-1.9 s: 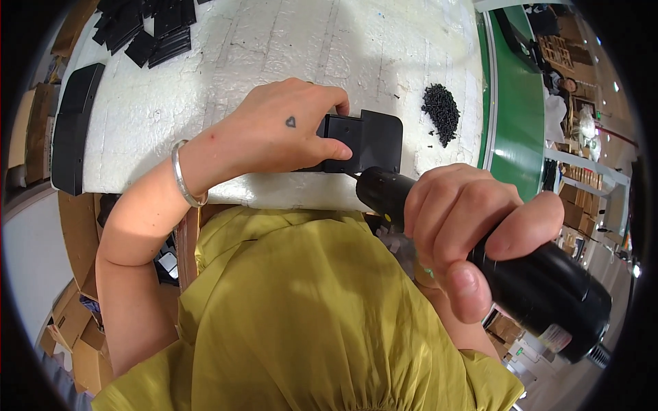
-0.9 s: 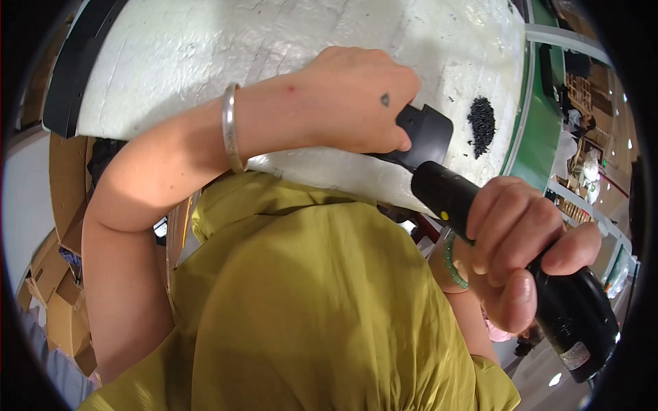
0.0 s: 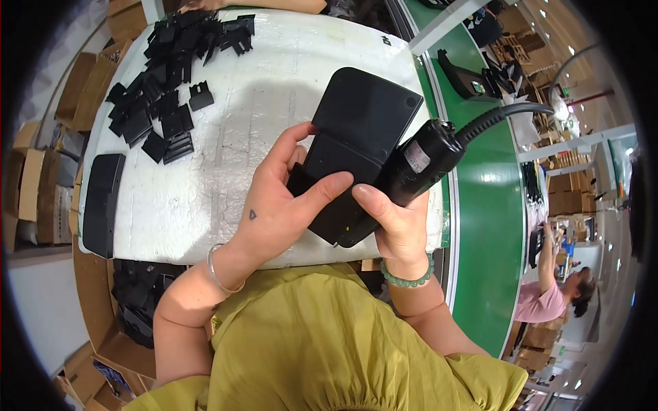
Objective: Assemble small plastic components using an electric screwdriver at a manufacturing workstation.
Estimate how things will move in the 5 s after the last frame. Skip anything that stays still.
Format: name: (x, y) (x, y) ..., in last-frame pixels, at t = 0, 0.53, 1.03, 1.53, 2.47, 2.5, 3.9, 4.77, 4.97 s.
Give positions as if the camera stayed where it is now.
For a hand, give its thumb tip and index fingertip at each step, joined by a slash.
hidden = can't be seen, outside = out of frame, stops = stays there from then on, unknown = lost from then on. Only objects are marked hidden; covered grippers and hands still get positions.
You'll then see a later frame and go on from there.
black electric screwdriver: (401, 180) (429, 189) (388, 186) (396, 173) (418, 153) (413, 151) (362, 137) (328, 135) (326, 132)
long black plastic panel: (347, 156) (362, 180) hidden hidden hidden hidden hidden hidden hidden
long black plastic panel: (103, 203) (103, 203) (105, 205) (100, 306) hidden hidden hidden hidden hidden
left hand: (346, 176)/(325, 130) (234, 160)/(264, 149) (81, 227)/(91, 226) (95, 327)/(98, 322) (381, 335)/(388, 336) (382, 333)/(389, 335) (401, 286)/(396, 291) (209, 78)/(220, 57) (158, 52)/(155, 52)
right hand: (358, 190)/(369, 144) (384, 212)/(394, 158) (381, 173)/(375, 145) (384, 166)/(376, 142) (441, 122)/(408, 105) (434, 119)/(400, 103) (383, 120)/(353, 113) (342, 107)/(322, 102) (340, 104)/(320, 99)

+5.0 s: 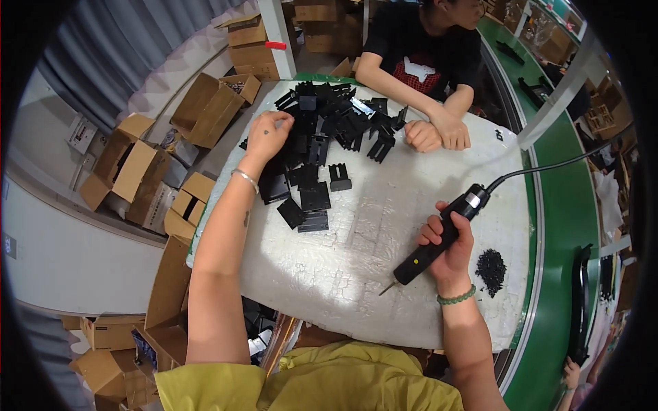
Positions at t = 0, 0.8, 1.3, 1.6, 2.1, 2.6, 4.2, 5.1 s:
small black pronged bracket: (339, 178) (339, 178) (339, 178) (339, 178) (346, 175) (350, 113) hidden hidden
small flat black plastic plate: hidden hidden (321, 142) (333, 133) hidden hidden hidden hidden
left hand: (296, 118)/(291, 115) (297, 170)/(294, 157) (329, 159)/(323, 121) (333, 138)/(333, 122) (350, 192)/(352, 156) (357, 117)/(356, 107) (273, 174)/(271, 168) (241, 136)/(242, 135)

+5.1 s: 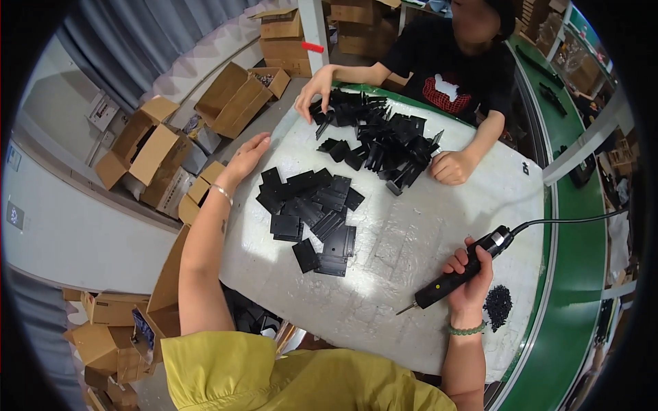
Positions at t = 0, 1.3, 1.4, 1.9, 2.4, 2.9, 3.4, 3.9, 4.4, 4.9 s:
black electric screwdriver: (463, 269) (461, 298) stops
large cardboard box of black parts: (234, 310) (229, 310) (228, 307) (209, 311) (201, 319) stops
small black rectangular plastic piece: hidden hidden (241, 224) (241, 224) (241, 224) (241, 224) (246, 223) (248, 198) (264, 214) (247, 201)
small black plastic bracket: hidden (249, 200) (249, 200) (249, 200) (249, 200) (249, 200) (249, 200) (249, 200) (265, 212) (258, 213)
left hand: (268, 138)/(269, 136) (259, 373)/(260, 372) (256, 374)/(258, 373) (209, 374)/(210, 374) (228, 282)/(227, 273) (253, 248)/(254, 249) (246, 230)/(249, 222) (260, 197)/(250, 201) (269, 217)/(268, 219) (267, 214)/(270, 214)
right hand: (479, 247)/(469, 239) (390, 253)/(417, 209) (352, 253)/(332, 209) (400, 268)/(389, 224) (268, 154)/(268, 142) (317, 137)/(324, 121) unknown

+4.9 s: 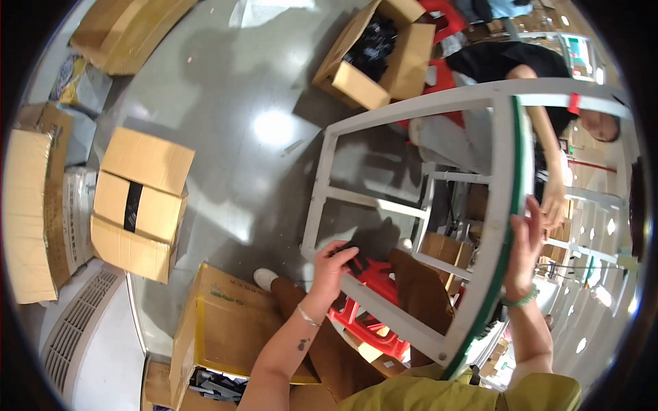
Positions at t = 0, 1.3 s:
small black rectangular plastic piece: (344, 257) (493, 340)
small black plastic bracket: (354, 261) (521, 333)
left hand: (353, 249)/(350, 243) (470, 334)/(479, 317)
right hand: (517, 217)/(528, 199) (523, 269)/(524, 262)

